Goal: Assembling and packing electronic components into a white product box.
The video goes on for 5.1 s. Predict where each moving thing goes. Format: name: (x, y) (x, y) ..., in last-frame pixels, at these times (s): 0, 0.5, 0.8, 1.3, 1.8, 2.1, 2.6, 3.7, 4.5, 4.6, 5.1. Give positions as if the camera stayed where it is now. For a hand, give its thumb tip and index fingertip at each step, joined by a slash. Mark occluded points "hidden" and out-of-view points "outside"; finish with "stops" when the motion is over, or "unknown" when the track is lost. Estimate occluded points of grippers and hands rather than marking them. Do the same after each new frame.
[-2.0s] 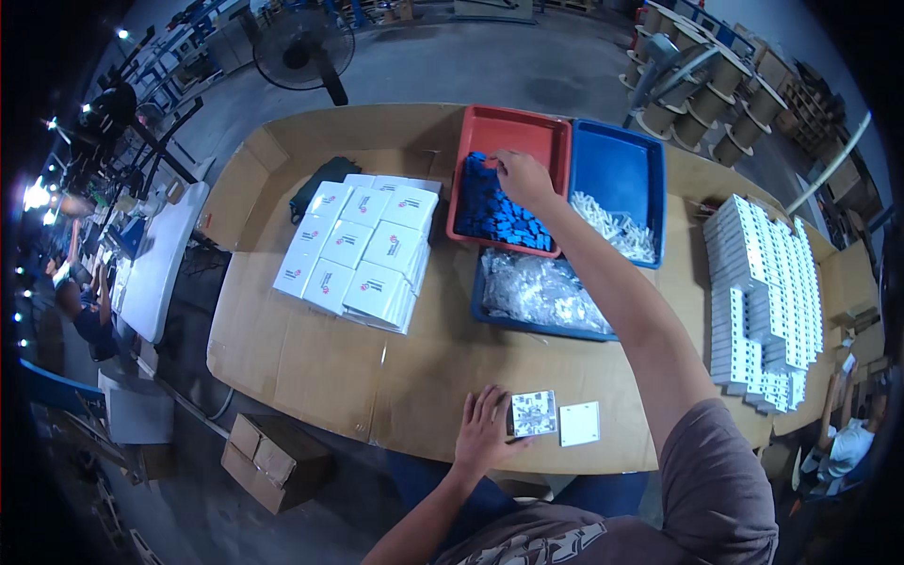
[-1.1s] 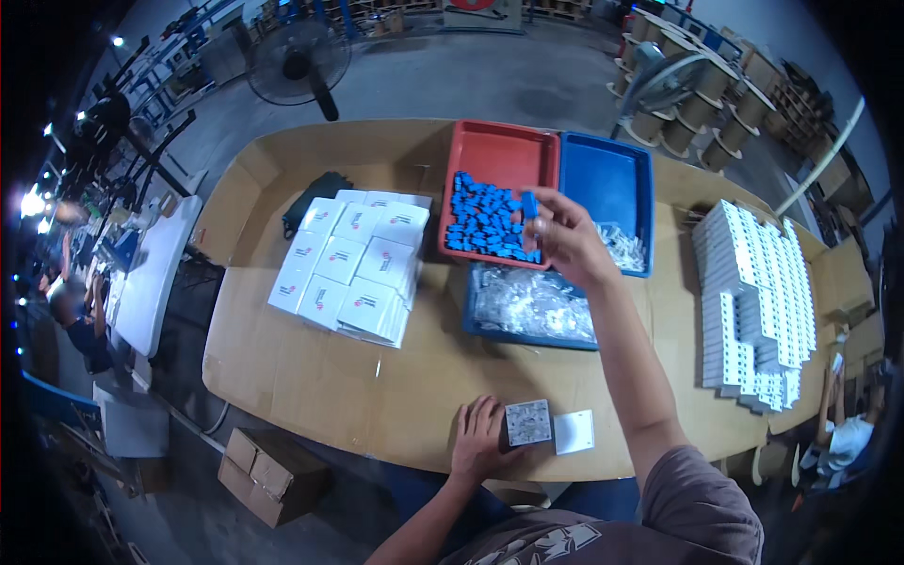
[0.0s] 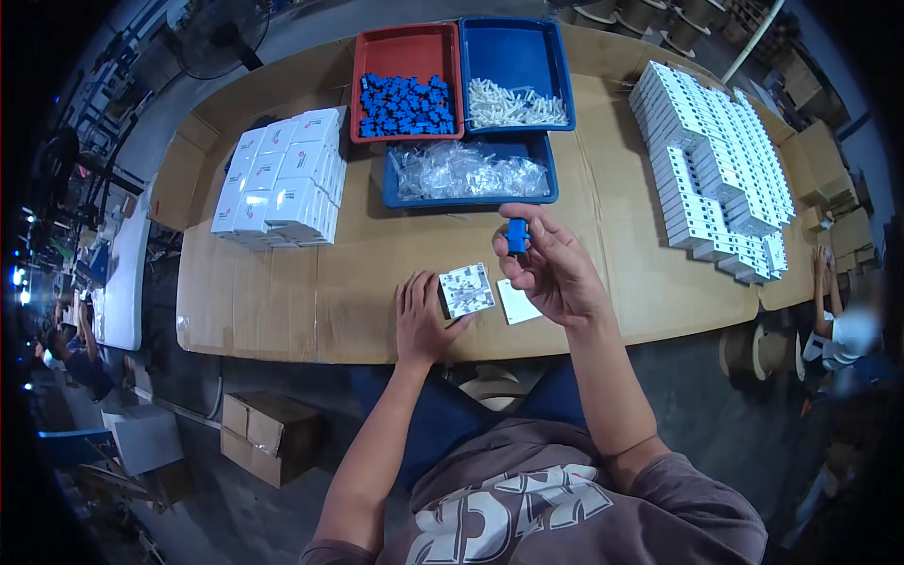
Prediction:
small blue connector: (517, 236) (465, 267) (455, 273) (451, 278) (447, 280) (448, 279) (446, 279) (439, 279) (488, 310) (496, 310) (495, 336)
white square plastic housing base: (466, 290) (466, 290) (466, 290) (466, 290) (466, 290) (466, 290) (466, 290) (462, 292) (457, 336) (464, 334) (465, 340)
white square plastic lid: (518, 302) (518, 302) (518, 302) (518, 302) (518, 302) (518, 302) (518, 302) (533, 299) (569, 308) (566, 308) (553, 313)
left hand: (469, 316)/(437, 277) (470, 313)/(435, 271) (472, 315)/(438, 275) (468, 318)/(435, 275) (464, 317)/(438, 273) (465, 317)/(438, 272) (462, 313)/(435, 272) (465, 313)/(433, 275) (415, 317)/(456, 290) (412, 318)/(459, 288) (405, 319)/(462, 291)
right hand: (543, 220)/(499, 206) (470, 278)/(463, 254) (460, 282)/(455, 265) (456, 284)/(449, 268) (456, 288)/(452, 277) (457, 287)/(452, 276) (464, 292)/(459, 270) (554, 291)/(556, 289) (577, 292)/(565, 280) (584, 292)/(563, 273) (592, 292)/(556, 261)

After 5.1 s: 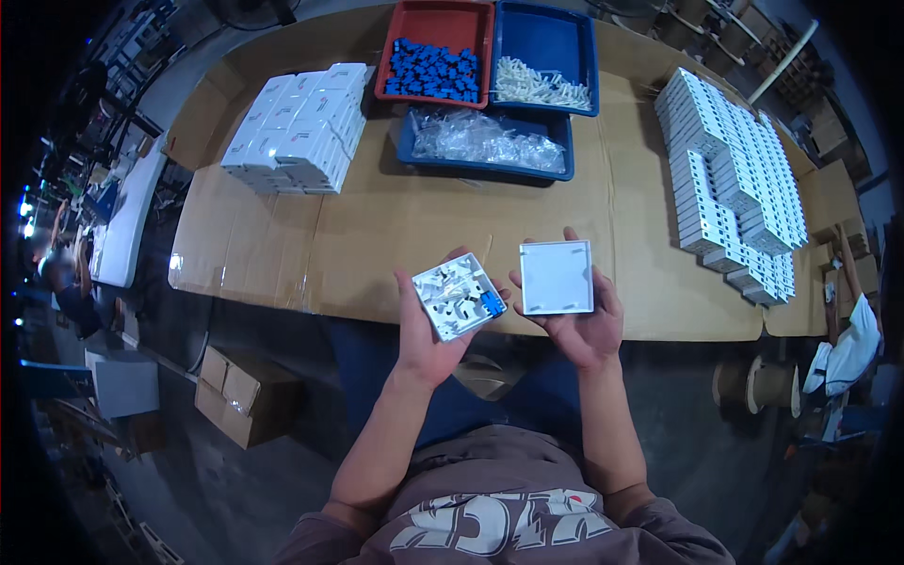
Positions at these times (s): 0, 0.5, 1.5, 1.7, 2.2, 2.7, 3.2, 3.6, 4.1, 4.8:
small blue connector: (492, 302) (493, 317) (499, 332) (509, 331) (524, 338) stops
white square plastic housing base: (459, 297) (463, 300) (474, 311) (482, 311) (498, 321) (498, 323) (495, 335) stops
white square plastic lid: (557, 277) (556, 290) (567, 290) (564, 296) (513, 274) (496, 293) (488, 307) (490, 299) (483, 301) (480, 305)
left hand: (400, 269)/(463, 251) (418, 271)/(475, 257) (439, 281)/(491, 273) (446, 281)/(498, 276) (454, 287)/(514, 291) (457, 290)/(513, 292) (461, 296)/(509, 297) (464, 294)/(510, 296) (464, 294)/(508, 293) (465, 293)/(508, 289)
right hand: (599, 267)/(565, 232) (594, 264)/(551, 244) (587, 302)/(559, 244) (580, 300)/(558, 244) (528, 286)/(509, 255) (510, 309)/(490, 283) (502, 315)/(484, 297) (508, 301)/(483, 289) (496, 302)/(482, 295) (496, 311)/(480, 297)

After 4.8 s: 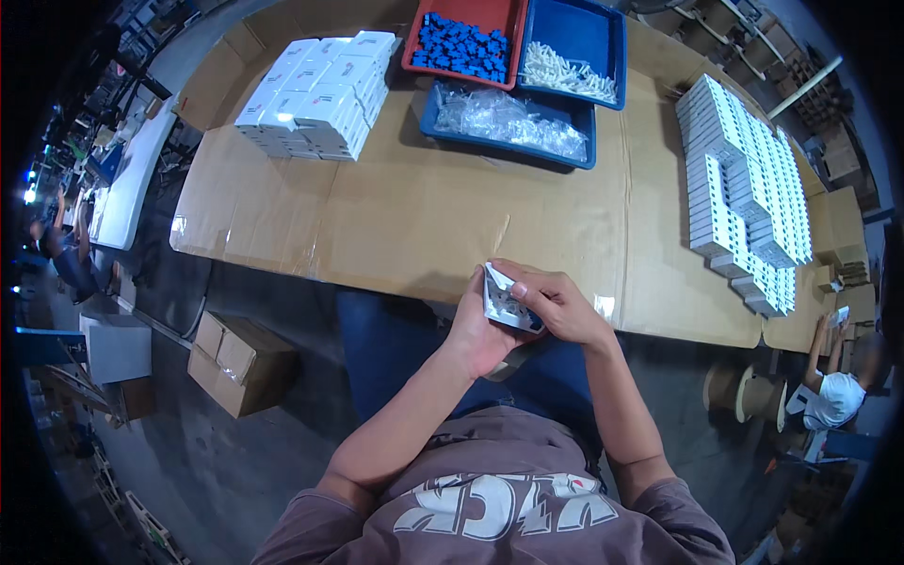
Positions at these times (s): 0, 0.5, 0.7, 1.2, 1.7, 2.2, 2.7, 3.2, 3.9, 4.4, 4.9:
white square plastic housing base: (510, 307) (509, 307) (510, 308) (507, 304) (504, 303) (498, 308) (494, 314) (491, 300) (491, 280) (501, 279) (512, 305)
white square plastic lid: (501, 280) (511, 283) (506, 277) (502, 274) (495, 274) (490, 290) (490, 303) (490, 288) (493, 292) (501, 296) (510, 317)
left hand: (482, 268)/(525, 268) (482, 266)/(525, 269) (483, 266)/(525, 266) (478, 267)/(521, 269) (473, 266)/(519, 267) (465, 272)/(514, 273) (465, 274)/(508, 279) (469, 262)/(500, 261) (494, 295)/(497, 272) (504, 301)/(497, 255) (511, 328)/(515, 295)
right hand: (515, 288)/(498, 273) (515, 306)/(501, 265) (515, 290)/(496, 269) (511, 272)/(494, 274) (507, 273)/(489, 270) (492, 291)/(478, 281) (499, 304)/(482, 284) (499, 299)/(496, 265) (510, 308)/(512, 285) (516, 316)/(519, 287) (518, 332)/(529, 299)

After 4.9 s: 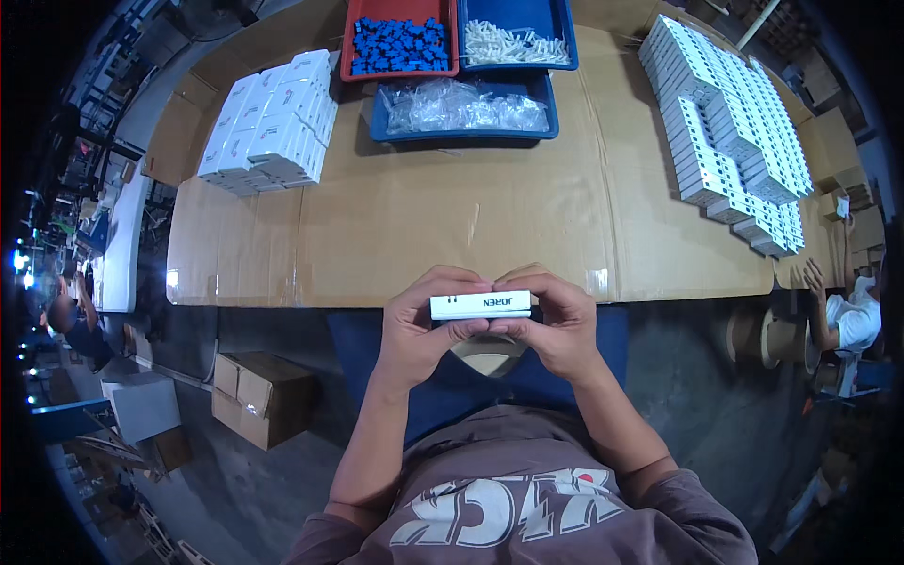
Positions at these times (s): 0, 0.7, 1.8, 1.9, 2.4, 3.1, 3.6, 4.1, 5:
white square plastic housing base: (480, 302) (482, 286) (488, 301) (488, 300) (487, 310) (490, 306) (495, 291) (493, 302) (494, 294)
left hand: (483, 326)/(481, 291) (452, 307)/(445, 256) (489, 327)/(482, 288) (488, 325)/(481, 289) (486, 333)/(479, 295) (488, 333)/(482, 293) (485, 317)/(477, 275) (490, 321)/(483, 287) (477, 321)/(469, 286)
right hand: (491, 330)/(498, 292) (496, 324)/(498, 281) (501, 329)/(501, 292) (502, 327)/(500, 290) (503, 332)/(498, 295) (502, 330)/(501, 295) (508, 319)/(505, 288) (500, 325)/(501, 278) (499, 326)/(508, 286)

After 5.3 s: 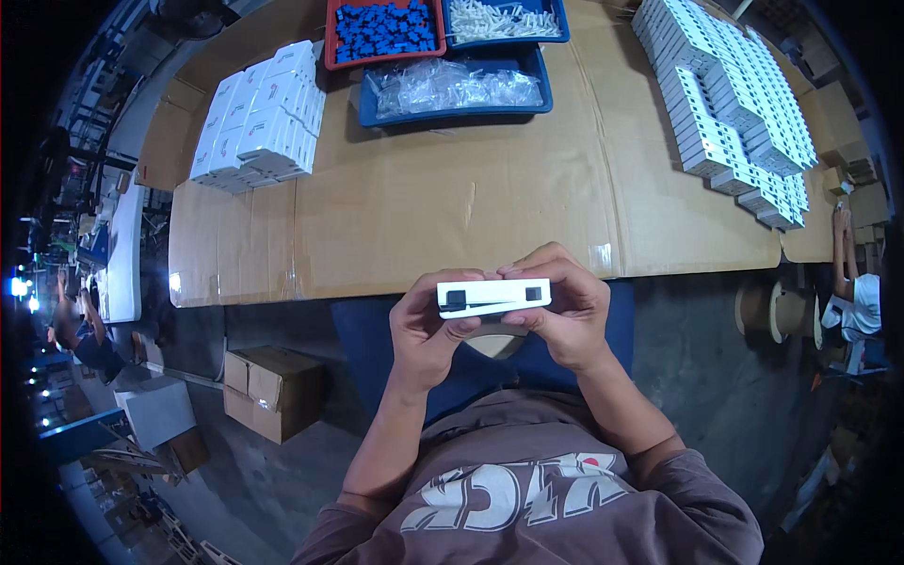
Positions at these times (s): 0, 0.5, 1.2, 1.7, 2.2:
white square plastic housing base: (493, 294) (490, 263) (541, 233) (541, 251) (636, 242)
white square plastic lid: (493, 309) (488, 286) (530, 240) (538, 236) (637, 232)
left hand: (480, 323)/(468, 282) (462, 268)/(469, 257) (479, 262)/(512, 249) (549, 272)/(511, 216) (630, 301)/(582, 214)
right hand: (503, 325)/(514, 285) (508, 274)/(511, 254) (516, 268)/(515, 229) (544, 278)/(582, 202) (624, 267)/(671, 217)

